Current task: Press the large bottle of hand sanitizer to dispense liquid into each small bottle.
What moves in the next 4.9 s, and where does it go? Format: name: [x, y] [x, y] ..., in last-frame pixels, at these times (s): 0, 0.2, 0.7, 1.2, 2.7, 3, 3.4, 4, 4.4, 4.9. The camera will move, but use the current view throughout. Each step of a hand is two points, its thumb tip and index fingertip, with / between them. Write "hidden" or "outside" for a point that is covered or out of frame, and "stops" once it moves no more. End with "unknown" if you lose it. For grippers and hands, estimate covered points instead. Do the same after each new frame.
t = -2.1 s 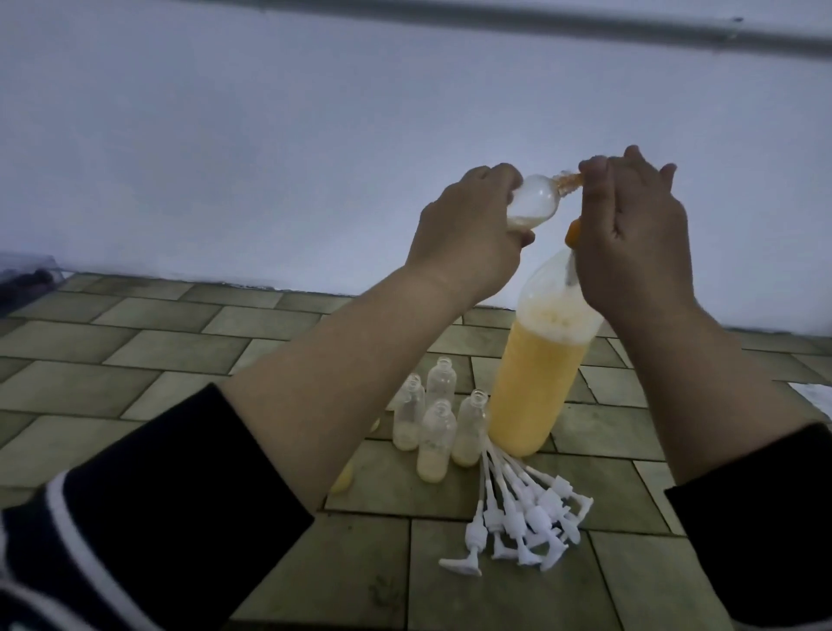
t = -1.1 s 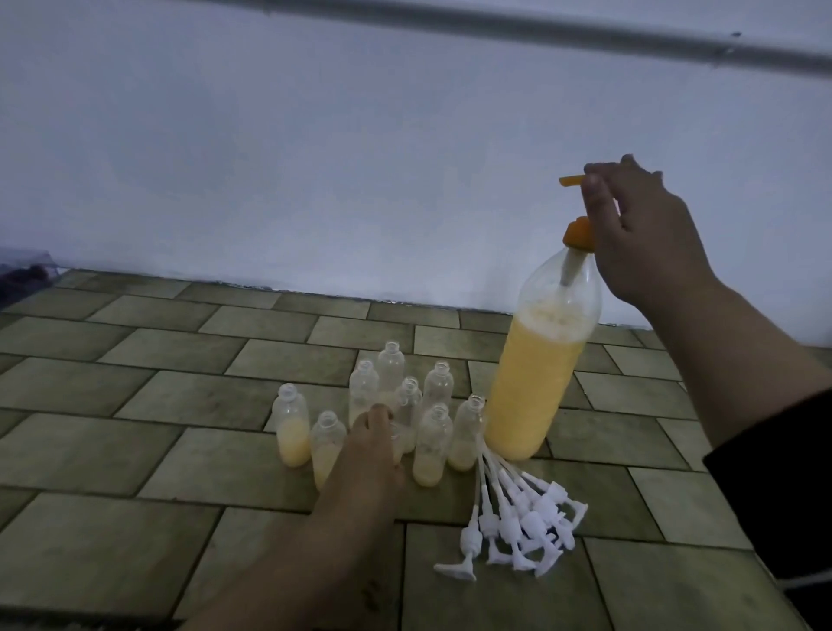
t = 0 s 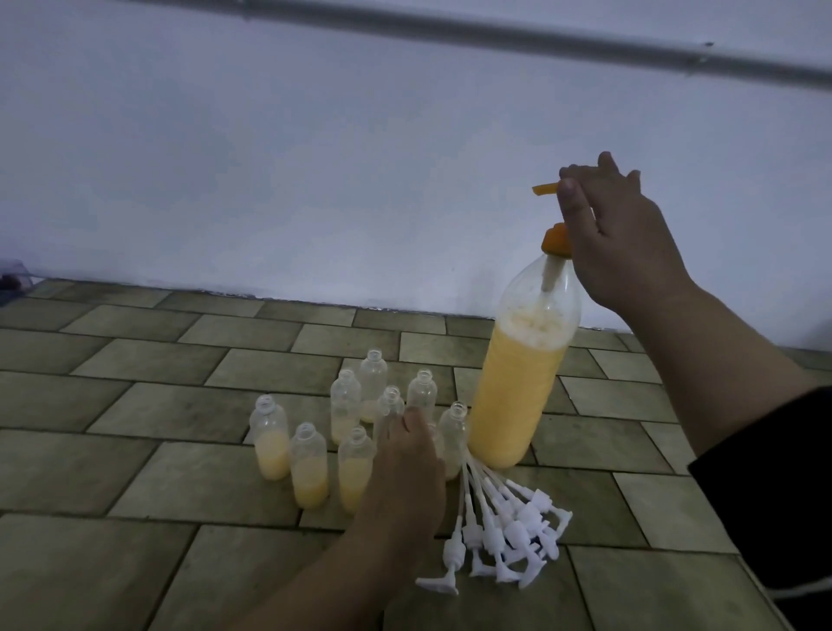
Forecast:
small clear plastic bottle: [426, 449] [439, 367] [491, 230] [508, 211] [517, 217] [514, 218] [517, 230] [513, 213] stops
left hand: [442, 439]/[429, 402] [475, 368]/[454, 326] [522, 237]/[494, 196] [527, 222]/[515, 170] [529, 219]/[529, 171] [524, 221]/[521, 174] [527, 235]/[525, 184] [521, 222]/[521, 175] [522, 231]/[523, 178] [520, 227]/[524, 170]
right hand: [570, 184]/[554, 182] [574, 189]/[555, 181] [580, 181]/[549, 181] [575, 186]/[548, 196] [593, 192]/[559, 198] [590, 188]/[551, 202] [581, 206]/[552, 208] [584, 187]/[550, 198] [582, 201]/[550, 203] [584, 195]/[551, 202]

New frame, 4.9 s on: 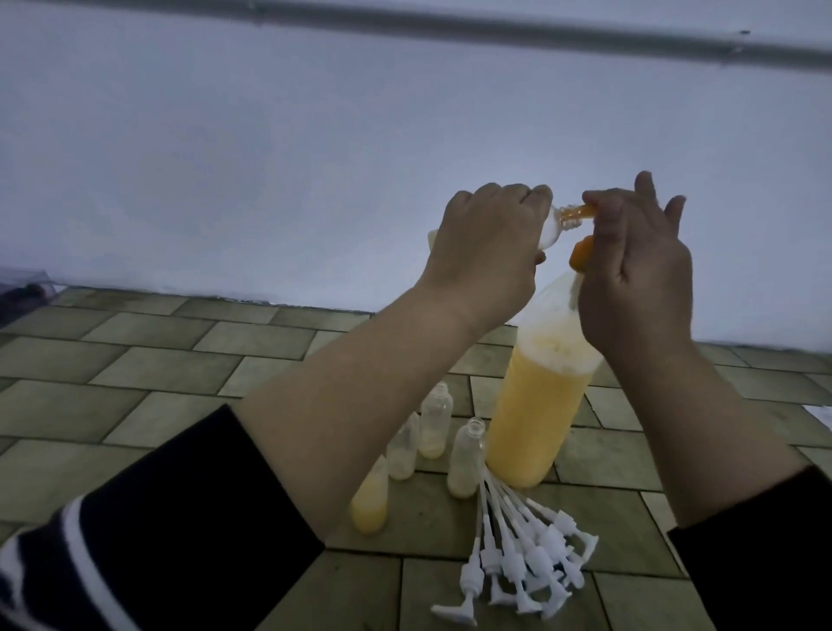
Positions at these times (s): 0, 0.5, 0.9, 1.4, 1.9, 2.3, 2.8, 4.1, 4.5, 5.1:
small clear plastic bottle: [538, 229] [544, 227] [542, 240] [538, 241] [545, 246] [525, 234] [420, 418] [428, 495] stops
left hand: [542, 237]/[547, 175] [545, 234]/[552, 177] [550, 249]/[553, 192] [542, 248]/[544, 205] [551, 248]/[553, 203] [544, 245]/[529, 206] [461, 399]/[438, 359] [412, 381]/[417, 345] [354, 406]/[344, 362] [372, 389]/[354, 372]
right hand: [615, 203]/[577, 209] [614, 206]/[579, 203] [609, 222]/[582, 212] [604, 220]/[574, 216] [610, 227]/[583, 219] [609, 196]/[577, 203] [597, 209]/[594, 186] [592, 209]/[596, 182] [588, 211]/[594, 179] [594, 200]/[590, 185]

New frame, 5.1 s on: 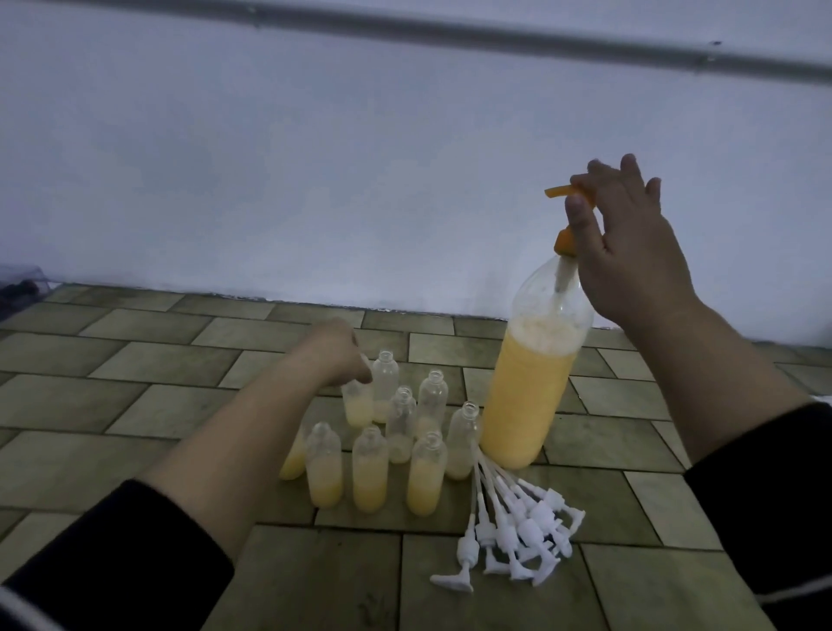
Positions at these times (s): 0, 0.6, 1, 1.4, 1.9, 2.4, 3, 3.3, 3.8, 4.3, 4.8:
small clear plastic bottle: [358, 393] [440, 269] [500, 235] [507, 223] [515, 220] [522, 212] [525, 216] [528, 229] [528, 226] [535, 222] [530, 219]
left hand: [372, 376]/[354, 361] [455, 200]/[467, 243] [532, 241]/[512, 218] [535, 239]/[512, 193] [534, 233]/[521, 195] [541, 224]/[525, 191] [542, 229]/[530, 201] [539, 240]/[534, 201] [541, 238]/[531, 198] [549, 232]/[539, 188] [542, 232]/[535, 191]
right hand: [577, 195]/[574, 182] [573, 198]/[569, 183] [574, 198]/[567, 184] [574, 200]/[569, 183] [573, 204]/[565, 196] [589, 187]/[568, 187] [584, 201]/[565, 193] [581, 212]/[563, 207] [588, 208]/[572, 202] [590, 208]/[582, 192] [596, 200]/[575, 191]

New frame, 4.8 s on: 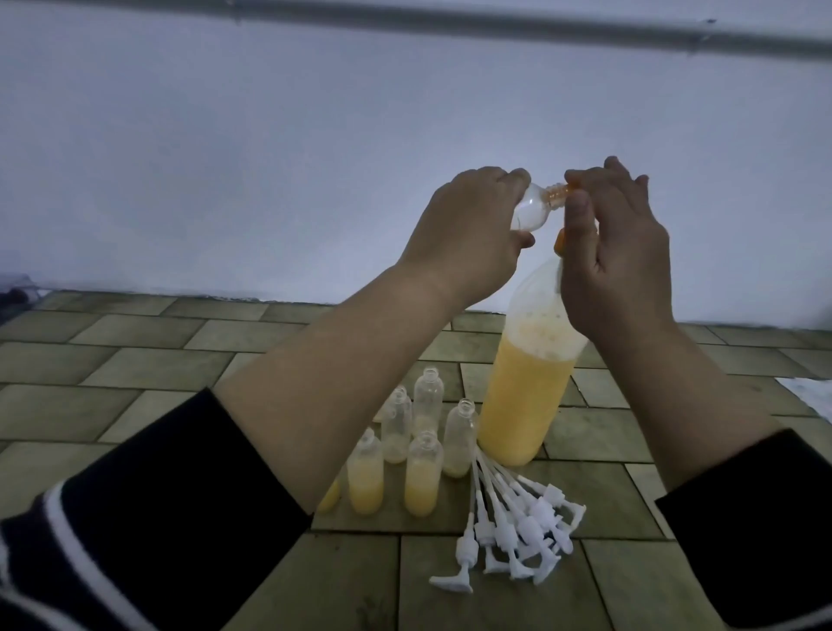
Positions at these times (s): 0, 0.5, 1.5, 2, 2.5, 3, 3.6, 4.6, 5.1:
small clear plastic bottle: [520, 211] [519, 208] [524, 200] [528, 199] [510, 209] [503, 232] [285, 348] [329, 411] [333, 405]
left hand: [533, 224]/[524, 182] [531, 222]/[523, 180] [530, 220]/[523, 187] [535, 225]/[526, 183] [525, 228]/[516, 187] [533, 233]/[516, 192] [349, 328]/[327, 294] [345, 413]/[342, 379] [412, 402]/[395, 363]
right hand: [587, 188]/[566, 180] [605, 179]/[564, 179] [585, 167]/[556, 202] [593, 178]/[564, 179] [583, 183]/[559, 179] [582, 189]/[555, 191] [583, 183]/[577, 158] [589, 184]/[566, 178] [586, 184]/[563, 177]

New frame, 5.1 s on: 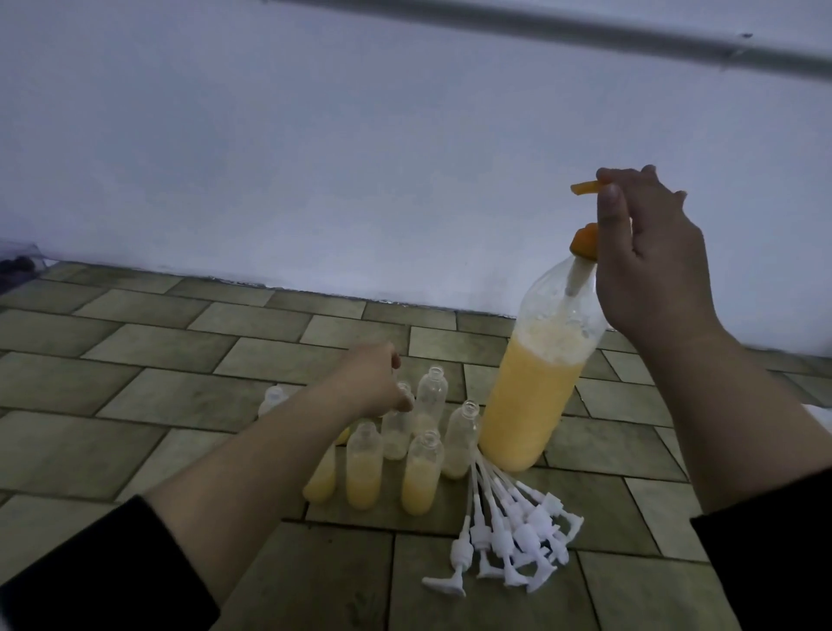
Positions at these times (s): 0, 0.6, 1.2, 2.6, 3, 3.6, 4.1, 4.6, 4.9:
small clear plastic bottle: [397, 423] [399, 418] [434, 249] [533, 206] [542, 228] [543, 225] [547, 218] stops
left hand: [416, 399]/[401, 359] [414, 413]/[405, 378] [444, 203]/[452, 218] [550, 218]/[541, 177] [556, 238]/[552, 188] [555, 238]/[551, 184] [557, 232]/[558, 181] [556, 236]/[551, 197] [556, 235]/[551, 192]
right hand: [616, 190]/[591, 181] [611, 194]/[596, 176] [609, 197]/[594, 176] [604, 171]/[577, 177] [613, 203]/[583, 202] [622, 202]/[583, 197] [620, 199]/[591, 193] stops

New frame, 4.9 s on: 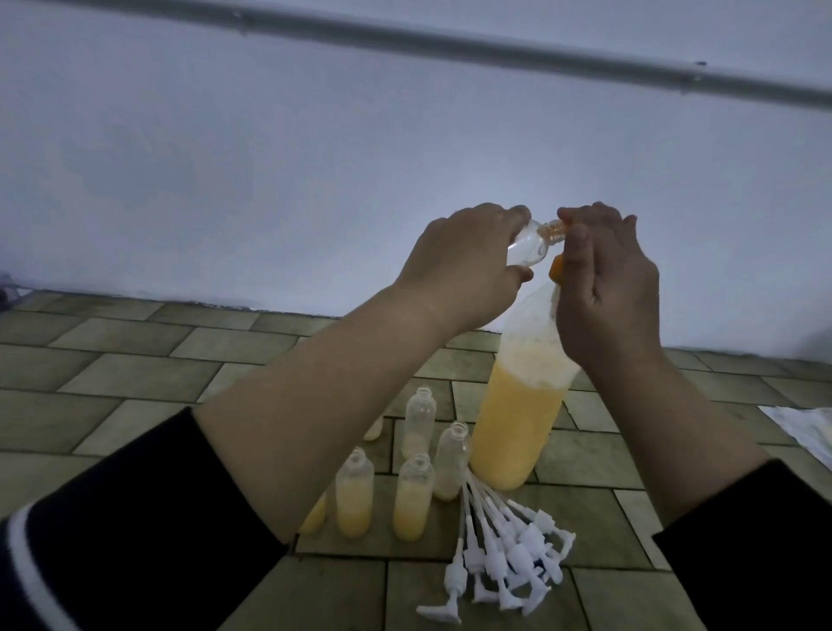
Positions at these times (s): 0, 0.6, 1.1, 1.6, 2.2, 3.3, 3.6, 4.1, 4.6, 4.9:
small clear plastic bottle: [517, 247] [520, 242] [523, 244] [521, 243] [521, 245] [519, 256] [519, 241] [428, 299] [377, 424] [374, 445]
left hand: [534, 259]/[527, 218] [537, 257]/[527, 217] [538, 255]/[528, 219] [539, 263]/[530, 222] [538, 261]/[529, 225] [539, 275]/[526, 245] [541, 259]/[533, 220] [464, 287]/[447, 259] [398, 418]/[390, 392] [383, 448]/[391, 414]
right hand: [588, 224]/[560, 216] [603, 212]/[562, 211] [606, 209]/[561, 214] [604, 215]/[566, 211] [589, 218]/[567, 219] [570, 227]/[556, 228] [591, 204]/[559, 219] [596, 189]/[567, 202] [578, 215]/[566, 201] [580, 211]/[563, 201]

